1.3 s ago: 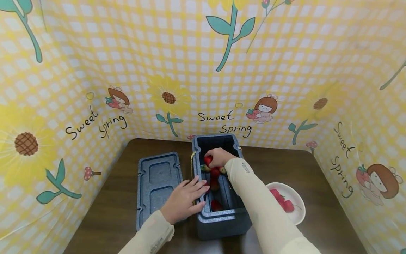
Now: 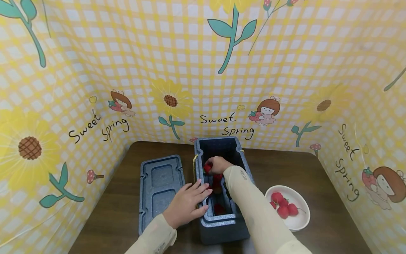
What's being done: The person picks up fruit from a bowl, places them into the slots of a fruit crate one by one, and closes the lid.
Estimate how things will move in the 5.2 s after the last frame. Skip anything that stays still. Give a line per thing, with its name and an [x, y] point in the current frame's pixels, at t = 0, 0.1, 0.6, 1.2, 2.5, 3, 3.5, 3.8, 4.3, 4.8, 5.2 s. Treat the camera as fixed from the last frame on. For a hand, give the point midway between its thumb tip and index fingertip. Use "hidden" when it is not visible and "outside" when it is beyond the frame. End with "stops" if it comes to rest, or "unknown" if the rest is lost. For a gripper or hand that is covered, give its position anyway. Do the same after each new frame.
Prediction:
red fruit: [207, 168] [208, 167] [208, 184] stops
small red strawberry: [273, 205] [273, 205] [273, 205] [273, 205] [273, 205] [273, 205] [273, 205] [274, 205] [276, 202] [281, 190] [277, 172]
right hand: [200, 169] [201, 168] [214, 150] [275, 158] [267, 204] [261, 206] [259, 206] [260, 206] [265, 202] [269, 187] [265, 170]

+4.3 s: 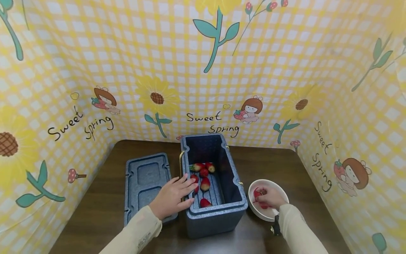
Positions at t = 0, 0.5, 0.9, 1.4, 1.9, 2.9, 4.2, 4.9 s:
small red strawberry: [258, 194] [262, 182] [258, 165] [246, 150] [224, 141] [201, 151] [197, 192] [197, 192]
right hand: [248, 196] [252, 181] [248, 165] [236, 150] [215, 141] [193, 151] [199, 143] [258, 149]

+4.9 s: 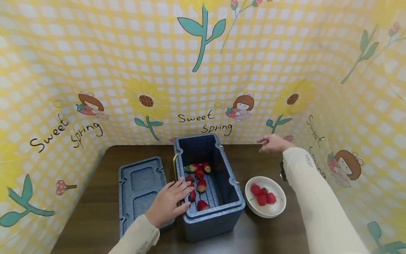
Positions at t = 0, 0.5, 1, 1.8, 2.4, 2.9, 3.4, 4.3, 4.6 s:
red cherry with stem: [261, 200] [261, 200] [261, 200] [255, 200] [256, 200] [256, 199] [255, 191] [257, 155] [256, 149]
right hand: [251, 147] [261, 168] [259, 188] [249, 203] [246, 203] [247, 200] [245, 191] [248, 156] [246, 150]

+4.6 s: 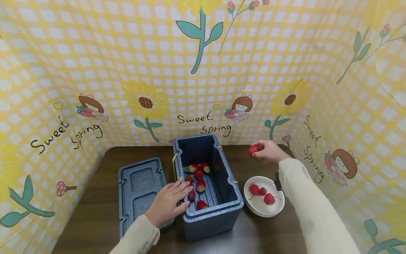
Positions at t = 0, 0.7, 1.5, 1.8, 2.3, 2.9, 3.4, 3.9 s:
red cherry with stem: [254, 150] [240, 147] [225, 144] [221, 143] [213, 144] [198, 147] [195, 152] [194, 157]
right hand: [245, 151] [230, 148] [217, 145] [213, 144] [205, 145] [190, 148] [188, 153] [186, 158]

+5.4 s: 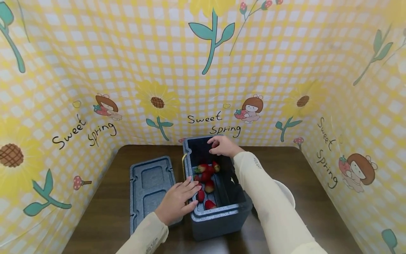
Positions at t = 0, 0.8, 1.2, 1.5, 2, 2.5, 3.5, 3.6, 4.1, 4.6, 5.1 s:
red cherry with stem: [263, 192] [263, 192] [263, 192] [263, 192] [263, 192] [262, 192] [265, 183] [266, 179] [267, 153] [263, 141] [246, 138]
right hand: [202, 147] [261, 150] [272, 165] [269, 178] [260, 189] [255, 194] [256, 186] [257, 181] [256, 155] [253, 143] [237, 140]

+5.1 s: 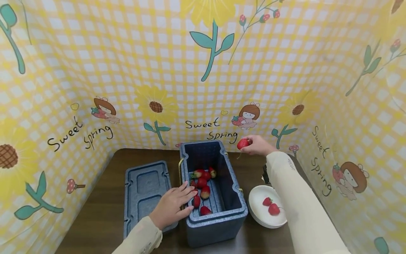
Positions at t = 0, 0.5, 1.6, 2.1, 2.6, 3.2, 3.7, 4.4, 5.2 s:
red cherry with stem: [243, 144] [229, 146] [206, 147] [203, 155] [201, 163] [199, 169] [202, 186] stops
right hand: [234, 146] [219, 148] [198, 150] [195, 158] [193, 166] [192, 172] [193, 166] [239, 154] [267, 198]

